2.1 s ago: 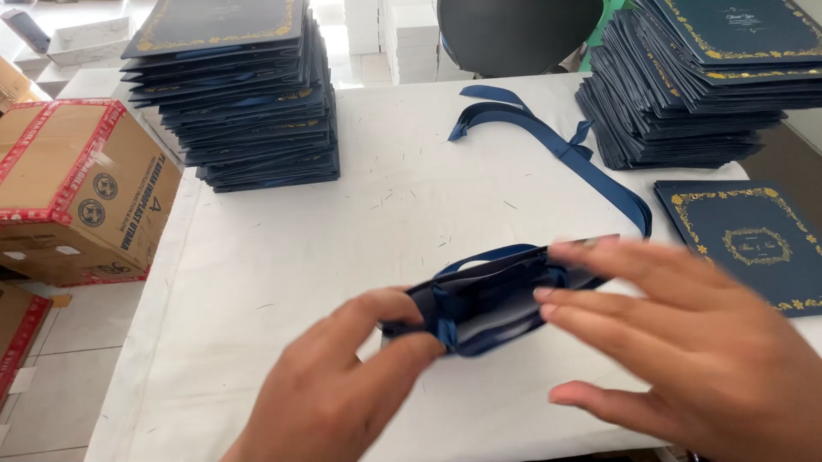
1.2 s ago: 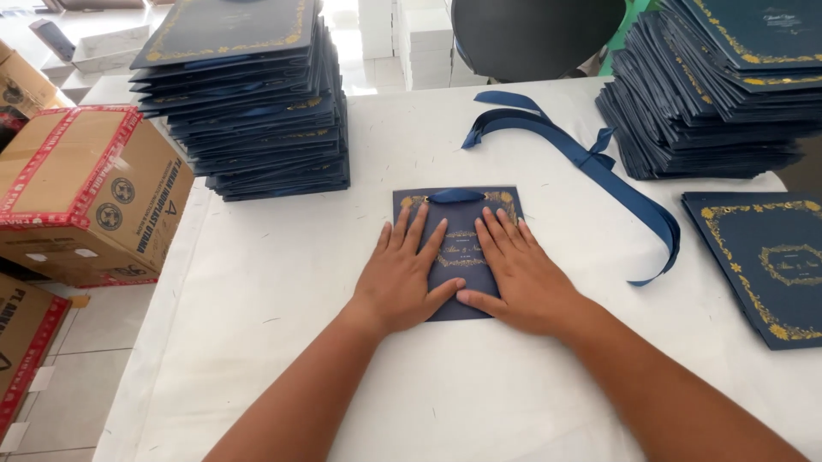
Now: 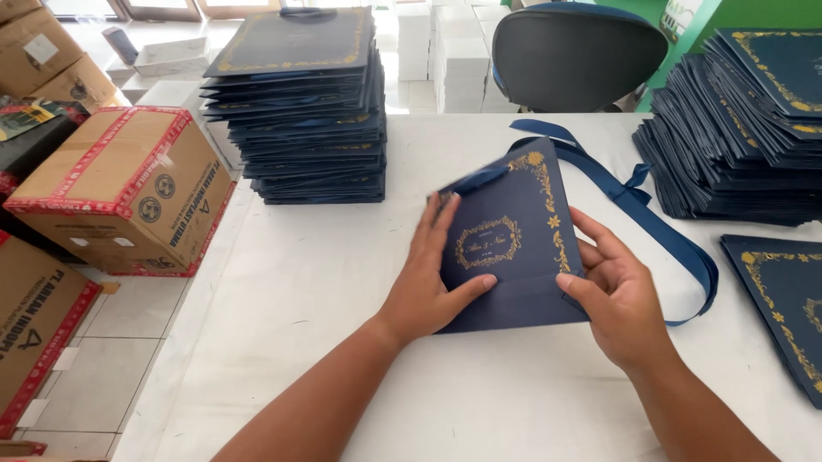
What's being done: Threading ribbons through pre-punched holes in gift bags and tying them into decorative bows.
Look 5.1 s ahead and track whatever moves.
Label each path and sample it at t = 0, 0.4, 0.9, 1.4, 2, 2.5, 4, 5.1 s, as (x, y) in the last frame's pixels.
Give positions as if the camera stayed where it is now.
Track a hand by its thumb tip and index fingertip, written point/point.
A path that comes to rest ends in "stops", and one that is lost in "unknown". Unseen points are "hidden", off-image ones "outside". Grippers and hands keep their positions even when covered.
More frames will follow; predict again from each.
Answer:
navy gift bag with gold border: (505, 241) (523, 206) (504, 243) outside (298, 38) (296, 70) (295, 49) (295, 49)
navy gift bag with gold border: (794, 308) (794, 308) (794, 308) hidden hidden hidden (773, 310) (501, 334)
left hand: (497, 275)/(454, 193) (485, 279)/(477, 210) (456, 258)/(471, 245) (441, 233)/(459, 239) (447, 251)/(458, 256) (453, 255)/(462, 263) (437, 284)/(443, 287) (433, 244)/(439, 244)
right hand: (560, 278)/(566, 210) (547, 286)/(592, 215) (567, 261)/(560, 239) (484, 14)/outside outside (268, 79)/(291, 41) (756, 259)/(786, 261) (385, 433)/(427, 349)

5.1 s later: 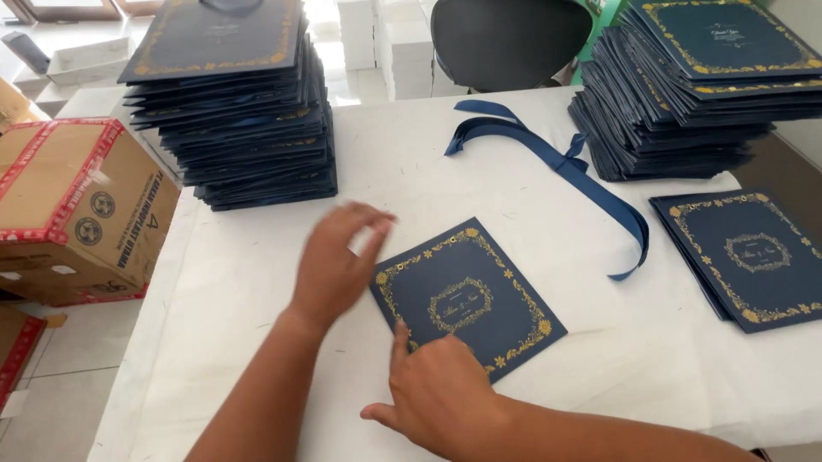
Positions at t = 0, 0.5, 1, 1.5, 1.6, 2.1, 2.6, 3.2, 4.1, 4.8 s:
navy gift bag with gold border: (462, 303) (445, 316) stops
blue satin ribbon: hidden hidden (593, 188) (497, 215) (524, 207) (544, 219) (534, 218) (534, 218) (536, 225) (539, 226)
left hand: (387, 224)/(394, 224) (443, 346)/(453, 269) (455, 329)/(464, 263) (441, 270)/(419, 280) (428, 249)/(417, 258) (439, 259)/(436, 274) (429, 239)/(435, 248) (424, 241)/(426, 233) (426, 249)/(425, 243) (423, 253)/(427, 245)
right hand: (363, 411)/(396, 328) (572, 178)/(590, 172) (602, 170)/(612, 175) (502, 216)/(502, 230) (541, 204)/(541, 221) (440, 251)/(418, 219) (438, 250)/(436, 222) (437, 244)/(437, 240) (439, 245)/(433, 245) (434, 246)/(429, 250)

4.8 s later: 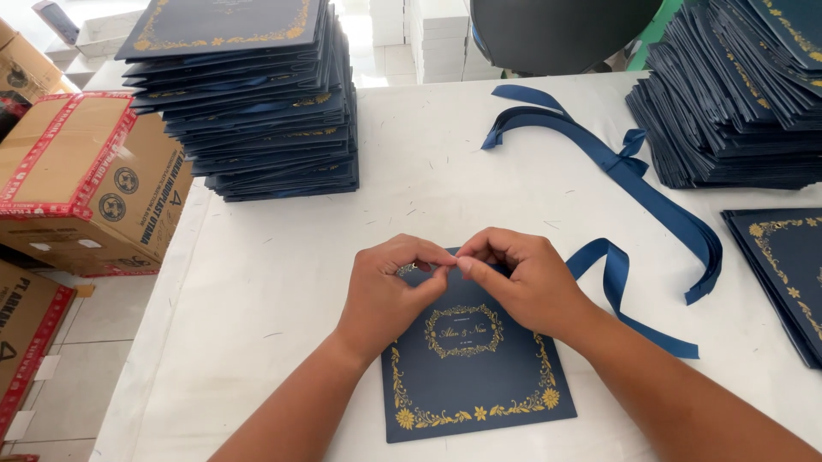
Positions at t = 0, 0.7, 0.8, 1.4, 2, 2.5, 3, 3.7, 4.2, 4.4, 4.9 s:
navy gift bag with gold border: (469, 339) (469, 339) (469, 339) (468, 336) (449, 364) (454, 372) (461, 374) (466, 380) stops
blue satin ribbon: (593, 246) (596, 249) (597, 249) (596, 246) (593, 247) (590, 246) (591, 247) (593, 247) (476, 289) (469, 289) (538, 270)
left hand: (451, 267)/(456, 259) (442, 255)/(452, 236) (447, 253)/(451, 247) (474, 270)/(462, 227) (425, 277)/(450, 275) (431, 291)/(451, 275) (449, 292)/(454, 278) (433, 281)/(448, 256) (378, 224)/(381, 202) (400, 231)/(410, 209) (464, 311)/(458, 288)
right hand: (463, 260)/(457, 263) (467, 254)/(465, 260) (468, 253)/(465, 260) (482, 246)/(480, 250) (464, 273)/(473, 280) (461, 279)/(470, 284) (457, 282)/(466, 285) (454, 305)/(461, 268) (458, 301)/(465, 265) (478, 274)/(472, 242) (585, 259)/(576, 259)

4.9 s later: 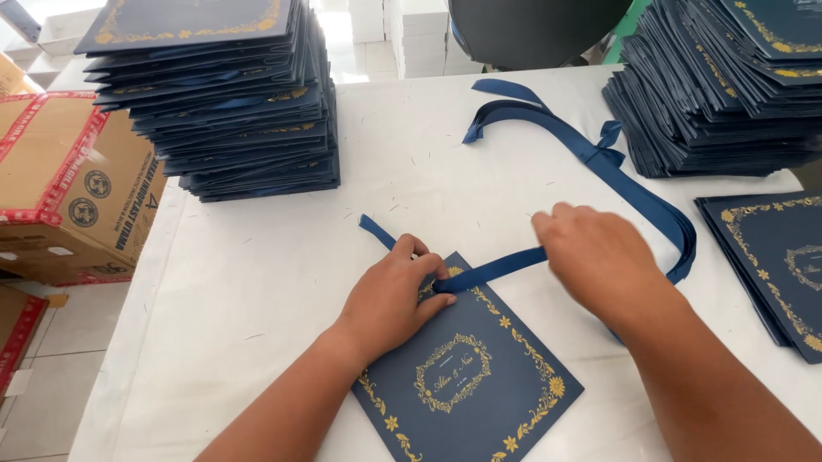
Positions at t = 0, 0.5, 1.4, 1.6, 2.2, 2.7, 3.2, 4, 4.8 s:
navy gift bag with gold border: (453, 370) (459, 365) (498, 357) stops
blue satin ribbon: (520, 261) (390, 226) (400, 235) (400, 248) (407, 267) (464, 320) (466, 309) (473, 340) (478, 329)
left hand: (449, 304)/(442, 282) (420, 241)/(423, 254) (306, 180)/(356, 186) (369, 199)/(407, 218) (339, 197)/(360, 207) (457, 273)/(453, 289) (455, 272)/(457, 257) (441, 249)/(428, 237) (414, 232)/(408, 228)
right hand: (566, 248)/(557, 248) (450, 262)/(418, 237) (525, 298)/(521, 256) (503, 235)/(489, 233) (444, 303)/(450, 295) (440, 281)/(462, 244) (466, 242)/(477, 248) (435, 266)/(436, 260) (434, 276)/(445, 263)

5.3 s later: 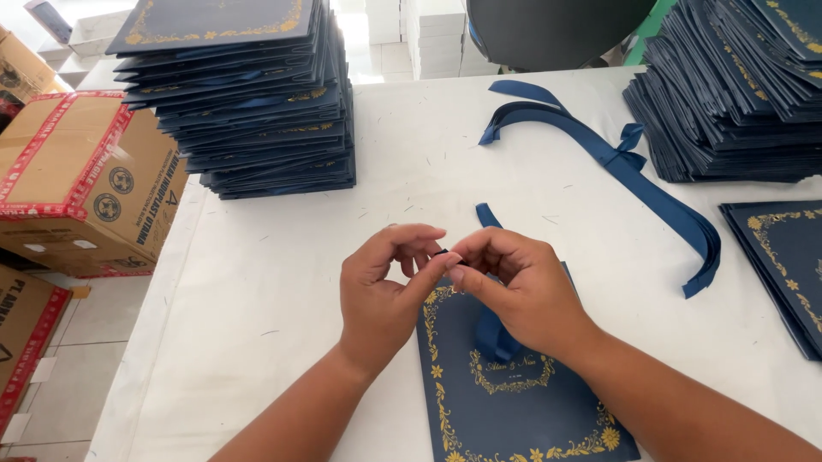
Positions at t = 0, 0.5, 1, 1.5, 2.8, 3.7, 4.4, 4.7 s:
blue satin ribbon: (495, 336) (526, 342) (529, 343) (540, 345) (550, 345) (562, 275) (573, 280) (579, 279)
left hand: (455, 255)/(440, 232) (450, 248)/(448, 242) (449, 255)/(458, 244) (460, 282)/(458, 266) (455, 255)/(453, 261) (453, 299)/(453, 291) (457, 295)/(457, 288) (423, 277)/(455, 284)
right hand: (446, 275)/(447, 260) (461, 258)/(453, 260) (469, 247)/(462, 256) (460, 277)/(459, 281) (468, 265)/(465, 263) (472, 291)/(483, 304) (466, 293)/(473, 300) (465, 292)/(473, 302)

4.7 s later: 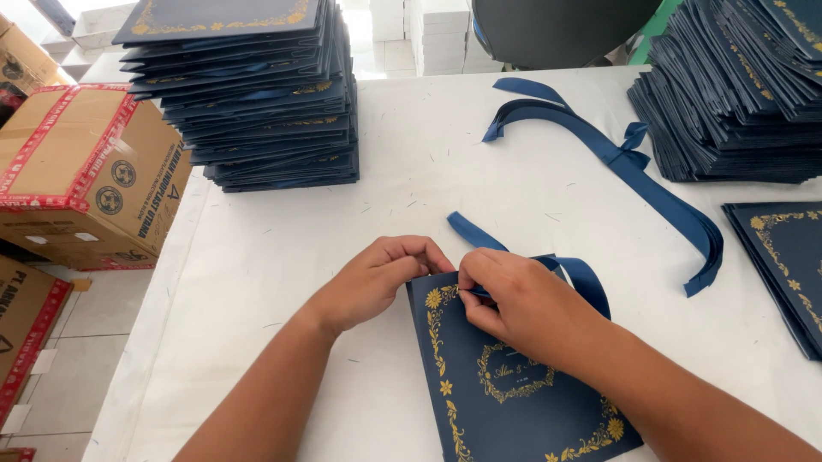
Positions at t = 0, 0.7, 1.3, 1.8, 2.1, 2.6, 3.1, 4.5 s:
navy gift bag with gold border: (516, 368) (509, 369) (514, 369) (477, 395) (480, 398) (480, 398) (479, 399) (491, 403)
blue satin ribbon: (581, 276) (566, 278) (568, 269) (463, 315) (507, 310) (496, 321) (471, 314) (467, 313)
left hand: (425, 273)/(457, 280) (433, 294)/(442, 295) (440, 299)/(442, 297) (382, 220)/(374, 176) (410, 259)/(384, 280) (413, 270)/(405, 274) (424, 274)/(402, 283) (428, 247)/(406, 247)
right hand: (467, 288)/(475, 298) (453, 309)/(461, 316) (454, 337)/(447, 275) (435, 326)/(442, 282) (519, 225)/(524, 236) (488, 253)/(496, 262) (480, 277)/(510, 286) (485, 213)/(483, 222)

